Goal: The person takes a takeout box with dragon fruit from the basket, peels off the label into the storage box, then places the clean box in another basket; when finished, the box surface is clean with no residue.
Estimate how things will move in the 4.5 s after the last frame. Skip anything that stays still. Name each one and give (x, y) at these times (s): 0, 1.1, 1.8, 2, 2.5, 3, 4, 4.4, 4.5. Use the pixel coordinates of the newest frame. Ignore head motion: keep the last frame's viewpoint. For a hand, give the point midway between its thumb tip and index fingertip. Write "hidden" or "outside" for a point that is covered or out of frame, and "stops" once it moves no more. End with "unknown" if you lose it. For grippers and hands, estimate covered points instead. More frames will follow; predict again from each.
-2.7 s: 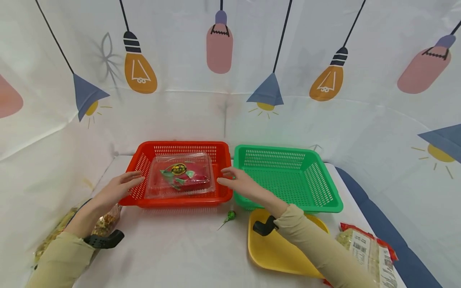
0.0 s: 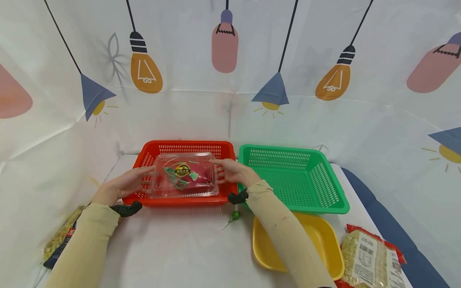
clear plastic takeout box with dragon fruit: (184, 174) (185, 168) (183, 172) (183, 174) (181, 191) (176, 218) (175, 246) (176, 241) (176, 241)
round black and yellow label: (182, 170) (183, 163) (181, 167) (180, 168) (178, 183) (172, 212) (173, 241) (173, 235) (173, 235)
left hand: (155, 169) (152, 159) (146, 160) (145, 161) (141, 176) (137, 196) (144, 226) (146, 223) (147, 222)
right hand: (208, 164) (213, 159) (217, 164) (218, 167) (220, 179) (217, 199) (208, 228) (208, 224) (209, 222)

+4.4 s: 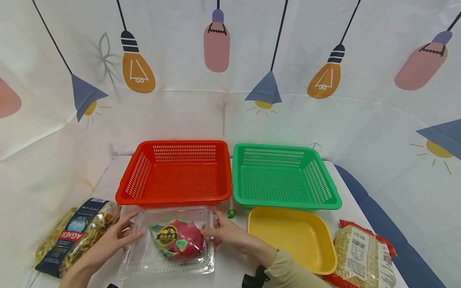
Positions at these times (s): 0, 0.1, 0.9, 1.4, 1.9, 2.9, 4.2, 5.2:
round black and yellow label: (167, 235) (167, 235) (167, 236) (167, 235) (167, 235) (170, 228) (230, 221) (259, 230)
right hand: (203, 223) (204, 221) (170, 236) (167, 239) (170, 233) (173, 226) (230, 225) (262, 232)

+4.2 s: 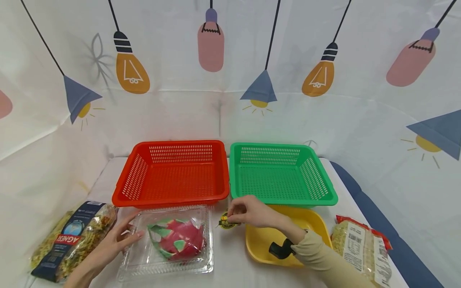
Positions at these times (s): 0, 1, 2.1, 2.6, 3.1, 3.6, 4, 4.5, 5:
round black and yellow label: (228, 220) (257, 227) stops
right hand: (228, 224) (260, 230) (258, 232) (258, 231) (266, 233) (270, 233) (260, 231) (228, 222) (201, 220)

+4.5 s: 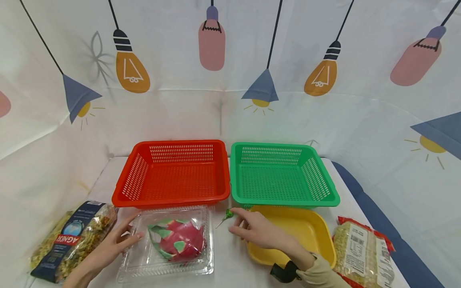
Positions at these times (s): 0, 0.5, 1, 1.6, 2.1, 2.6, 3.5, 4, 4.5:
clear plastic takeout box with dragon fruit: (169, 241) (169, 241) (168, 241) (172, 243) (183, 241) (196, 236) (221, 218) (230, 209) (244, 200)
left hand: (137, 226) (138, 225) (137, 224) (138, 228) (146, 225) (157, 219) (181, 206) (193, 196) (207, 185)
right hand: (229, 223) (201, 221) (201, 225) (207, 226) (218, 222) (232, 214) (257, 197) (267, 190) (278, 183)

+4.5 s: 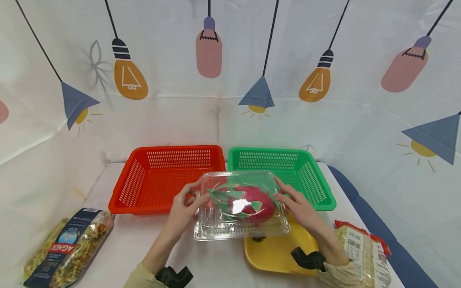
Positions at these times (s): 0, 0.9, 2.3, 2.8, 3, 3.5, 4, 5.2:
clear plastic takeout box with dragon fruit: (241, 204) (260, 188) (272, 180) (276, 183) stops
left hand: (205, 190) (226, 174) (245, 171) (249, 177) (250, 176) (252, 176) stops
right hand: (275, 187) (293, 173) (301, 166) (302, 174) stops

